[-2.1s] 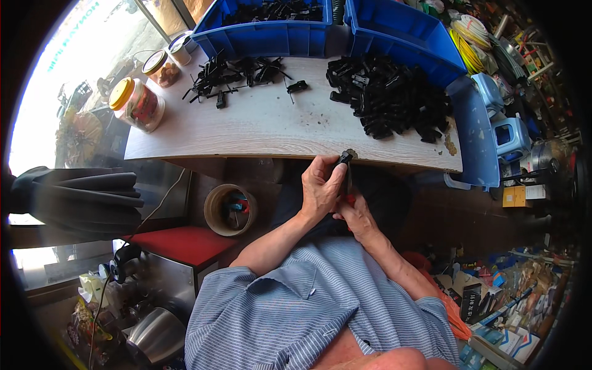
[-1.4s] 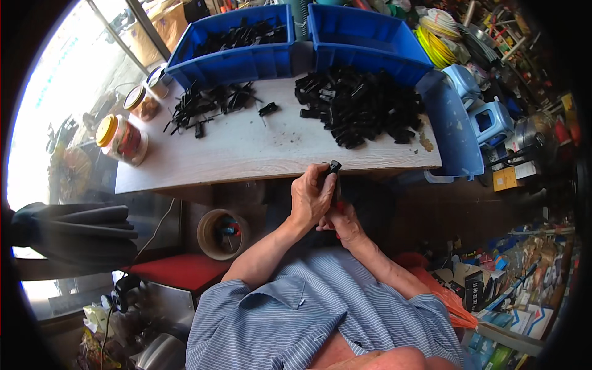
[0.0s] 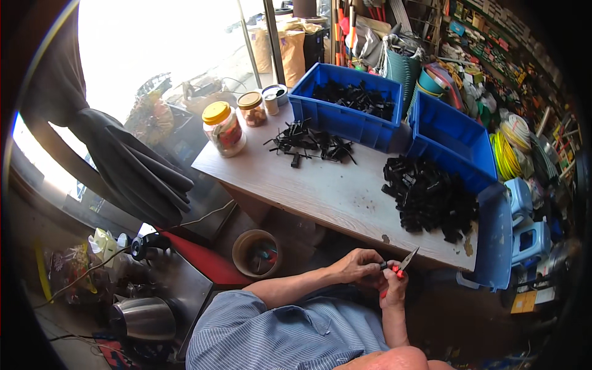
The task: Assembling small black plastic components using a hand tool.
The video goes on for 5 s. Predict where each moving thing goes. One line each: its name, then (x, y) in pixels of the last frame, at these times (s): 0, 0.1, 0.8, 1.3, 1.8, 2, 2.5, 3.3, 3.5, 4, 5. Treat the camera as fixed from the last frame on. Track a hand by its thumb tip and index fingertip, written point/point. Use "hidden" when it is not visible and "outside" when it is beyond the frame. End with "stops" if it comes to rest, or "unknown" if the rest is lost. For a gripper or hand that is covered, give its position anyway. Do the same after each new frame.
red-handled pliers: (400, 269) (397, 270) (394, 269) (393, 270) (392, 269) (391, 270) (390, 272) (394, 265) (393, 268) (383, 265) (376, 268)
small black plastic component: (383, 265) (382, 266) hidden hidden hidden hidden hidden hidden hidden (379, 239) (381, 242)
left hand: (381, 266)/(383, 264) (380, 264)/(382, 262) (374, 258)/(373, 249) (380, 261)/(382, 261) (379, 263)/(378, 269) (379, 264)/(378, 270) (377, 266)/(376, 272) (372, 279)/(377, 265) (373, 278)/(375, 267) (374, 245)/(374, 241) (377, 247)/(376, 242)
right hand: (387, 271)/(389, 264) (385, 272)/(387, 265) (381, 269)/(384, 265) (383, 271)/(383, 267) (380, 270)/(381, 270) (380, 270)/(382, 272) (377, 271)/(379, 275) (386, 263)/(383, 264) (385, 265)/(381, 266) (371, 267)/(367, 267) (365, 269)/(364, 262)

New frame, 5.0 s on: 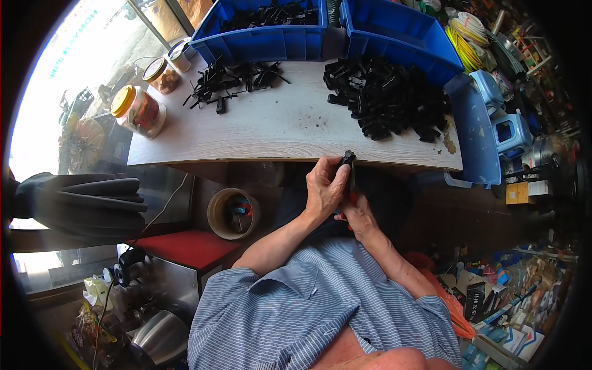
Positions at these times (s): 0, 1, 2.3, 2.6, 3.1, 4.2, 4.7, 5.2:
red-handled pliers: (352, 191) (353, 193) (373, 190) (373, 190) (372, 191) (373, 180) (370, 181) (367, 184)
small black plastic component: hidden hidden hidden hidden (268, 84) (348, 176) hidden hidden
left hand: (345, 166)/(343, 162) (350, 169)/(346, 163) (292, 81)/(288, 65) (266, 85)/(263, 71) (274, 88)/(265, 81) (344, 172)/(343, 169) (350, 177)/(353, 180) (350, 182)/(351, 186)
right hand: (340, 196)/(337, 187) (339, 194)/(336, 191) (364, 193)/(360, 193) (364, 195)/(360, 194) (363, 194)/(360, 193) (359, 180)/(357, 176) (358, 185)/(357, 180) (352, 187)/(356, 189)

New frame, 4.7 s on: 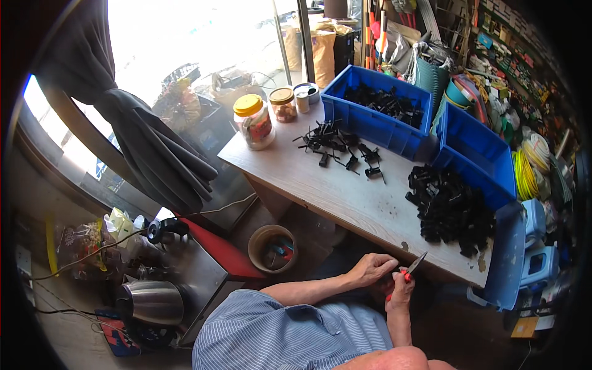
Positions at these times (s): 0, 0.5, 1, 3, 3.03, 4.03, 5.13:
red-handled pliers: (408, 273) (404, 274) (408, 274) (394, 274) (394, 274) (412, 281) (414, 274)
small black plastic component: (373, 172) (373, 172) (373, 172) (373, 172) (373, 172) hidden (402, 262)
left hand: (395, 263)/(395, 267) (392, 268)/(391, 271) (391, 266)/(392, 270) (401, 251)/(401, 246) (401, 252)/(401, 246) (396, 177)/(402, 164) (398, 261)/(402, 249)
right hand: (397, 273)/(398, 269) (391, 273)/(393, 275) (394, 272)/(397, 271) (384, 273)/(384, 267) (384, 273)/(383, 268) (404, 279)/(402, 278) (402, 273)/(403, 267)

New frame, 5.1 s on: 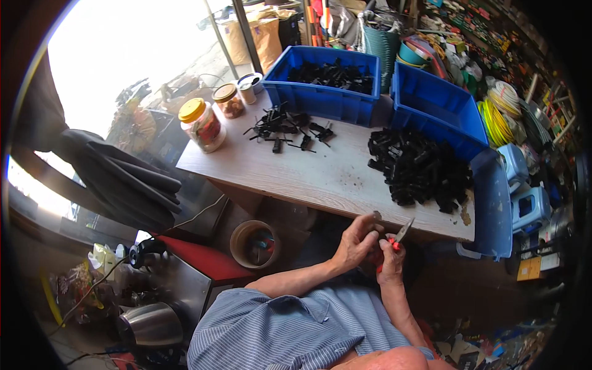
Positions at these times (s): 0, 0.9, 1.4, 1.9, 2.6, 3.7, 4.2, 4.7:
red-handled pliers: (396, 241) (389, 246) (395, 240) (390, 241) (380, 241) (374, 248) stops
small black plastic component: (378, 232) hidden hidden hidden (367, 212) (375, 218) (375, 219) (378, 222)
left hand: (375, 232)/(376, 219) (375, 240)/(376, 244) (368, 242)/(375, 235) (366, 259)/(371, 242) (365, 218)/(364, 212) (374, 224)/(372, 217) stops
right hand: (382, 242)/(383, 237) (376, 246)/(377, 246) (382, 238)/(383, 240) (379, 238)/(378, 240) (369, 245)/(367, 247) (361, 253)/(358, 249) (361, 252)/(356, 254) (362, 253)/(359, 247)

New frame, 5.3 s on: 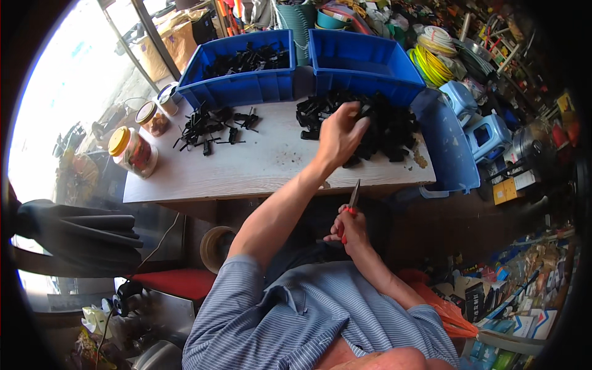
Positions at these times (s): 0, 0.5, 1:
small black plastic component: (233, 135) (244, 138) (256, 140)
left hand: (364, 123)/(354, 110) (246, 136)/(240, 123) (253, 159)/(257, 144)

